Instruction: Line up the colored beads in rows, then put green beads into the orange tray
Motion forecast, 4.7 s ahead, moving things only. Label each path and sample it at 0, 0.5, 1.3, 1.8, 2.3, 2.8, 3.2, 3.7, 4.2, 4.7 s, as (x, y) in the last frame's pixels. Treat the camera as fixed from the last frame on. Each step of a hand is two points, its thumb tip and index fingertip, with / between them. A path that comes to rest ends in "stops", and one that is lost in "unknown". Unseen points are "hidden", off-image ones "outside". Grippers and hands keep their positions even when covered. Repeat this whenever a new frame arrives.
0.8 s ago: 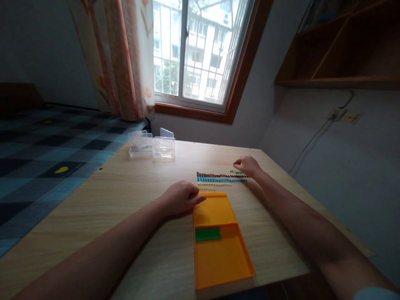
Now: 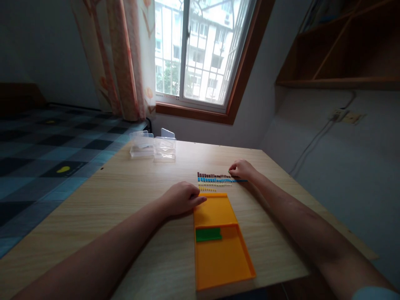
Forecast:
small green bead: (230, 173) (232, 191) (223, 235) stops
left hand: (204, 199)/(190, 204) (204, 199)/(190, 205) (203, 206)/(190, 206) stops
right hand: (231, 172)/(230, 172) (233, 190)/(233, 193) (228, 233)/(225, 239) (230, 233)/(226, 240) (229, 234)/(227, 242) (227, 233)/(227, 242) (226, 232)/(226, 241) (226, 237)/(227, 242) stops

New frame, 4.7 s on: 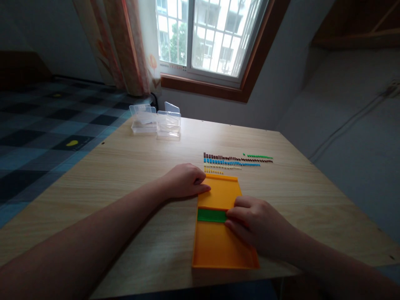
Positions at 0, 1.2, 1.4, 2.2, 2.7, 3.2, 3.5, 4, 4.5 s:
small green bead: (244, 154) (244, 154) (244, 154) (244, 154) (242, 154) (242, 155) (243, 155) (260, 169) (240, 234)
left hand: (207, 189)/(193, 188) (205, 189)/(190, 186) (204, 189)/(190, 186) (206, 178)/(189, 183) (205, 178)/(189, 183) (205, 178)/(189, 182) (205, 178)/(189, 183) (206, 179)/(190, 185) (207, 180)/(192, 185)
right hand: (229, 220)/(232, 227) (263, 157)/(257, 151) (259, 156)/(253, 149) (242, 151)/(239, 150) (242, 151)/(237, 157) (242, 152)/(237, 158) (241, 152)/(238, 159) (262, 175)/(253, 176) (250, 244)/(242, 249)

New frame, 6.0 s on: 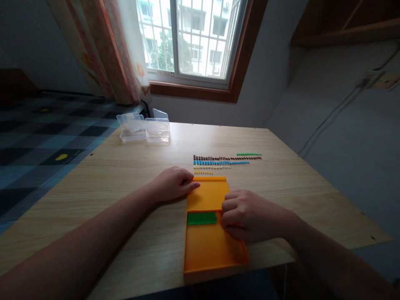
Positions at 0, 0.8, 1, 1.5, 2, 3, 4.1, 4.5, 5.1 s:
right hand: (227, 227)/(233, 231) (224, 225)/(225, 230) (222, 223)/(225, 228) (222, 220)/(223, 225) (221, 220)/(223, 225) (226, 232)/(225, 237) (224, 228)/(220, 233) (229, 224)/(230, 230) (228, 225)/(230, 231)

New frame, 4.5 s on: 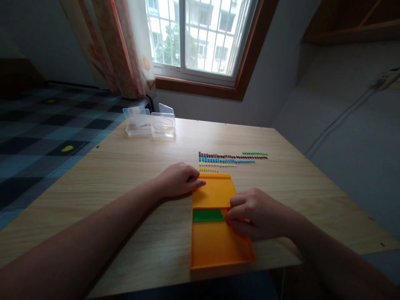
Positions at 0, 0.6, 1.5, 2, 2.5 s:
right hand: (235, 223)/(235, 228) (233, 223)/(235, 229) (244, 147)/(243, 147) (242, 152)/(241, 151) (241, 150)/(240, 151)

